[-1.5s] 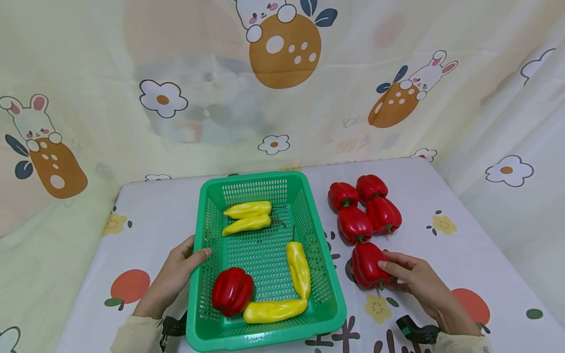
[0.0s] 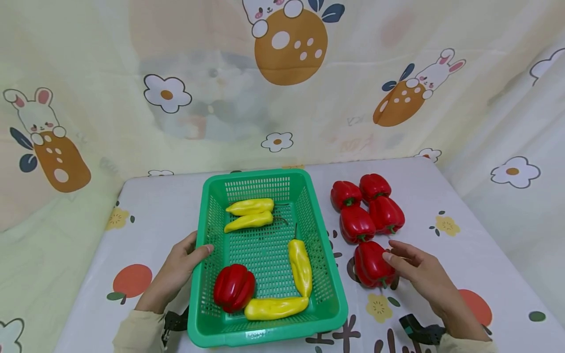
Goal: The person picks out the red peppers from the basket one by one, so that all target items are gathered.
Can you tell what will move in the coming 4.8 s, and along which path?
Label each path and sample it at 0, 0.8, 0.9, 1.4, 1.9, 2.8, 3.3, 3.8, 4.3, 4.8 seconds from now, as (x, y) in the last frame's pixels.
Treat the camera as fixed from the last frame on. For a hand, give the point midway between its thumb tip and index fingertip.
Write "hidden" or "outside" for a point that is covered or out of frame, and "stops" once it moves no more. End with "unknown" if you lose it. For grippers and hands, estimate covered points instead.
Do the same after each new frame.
red bell pepper: (234, 287) (234, 287) (234, 287) (234, 287) (234, 288) (234, 295) (235, 299) (240, 289) (256, 268) (278, 255)
right hand: (392, 244) (287, 234) (273, 240) (244, 261) (239, 272) (240, 282) (241, 286) (246, 276) (264, 256) (288, 244)

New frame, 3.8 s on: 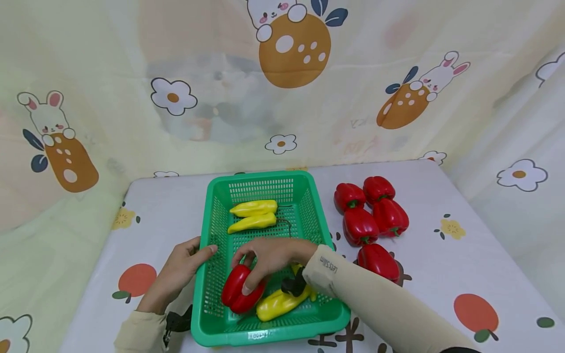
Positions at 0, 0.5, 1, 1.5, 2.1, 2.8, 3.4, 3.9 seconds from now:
red bell pepper: (243, 289) (259, 269) (281, 256) (310, 245) (339, 242) (367, 241) (386, 240) (400, 243)
right hand: (249, 276) (266, 257) (291, 245) (321, 235) (350, 232) (379, 229) (397, 228) (411, 232)

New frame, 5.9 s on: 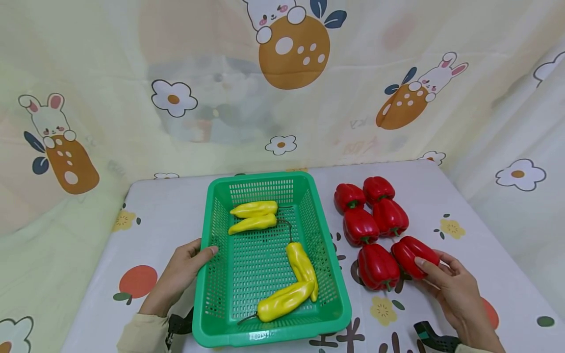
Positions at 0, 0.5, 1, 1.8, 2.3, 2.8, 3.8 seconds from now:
red bell pepper: (414, 257) (412, 256) (410, 255) (407, 256) (405, 255) stops

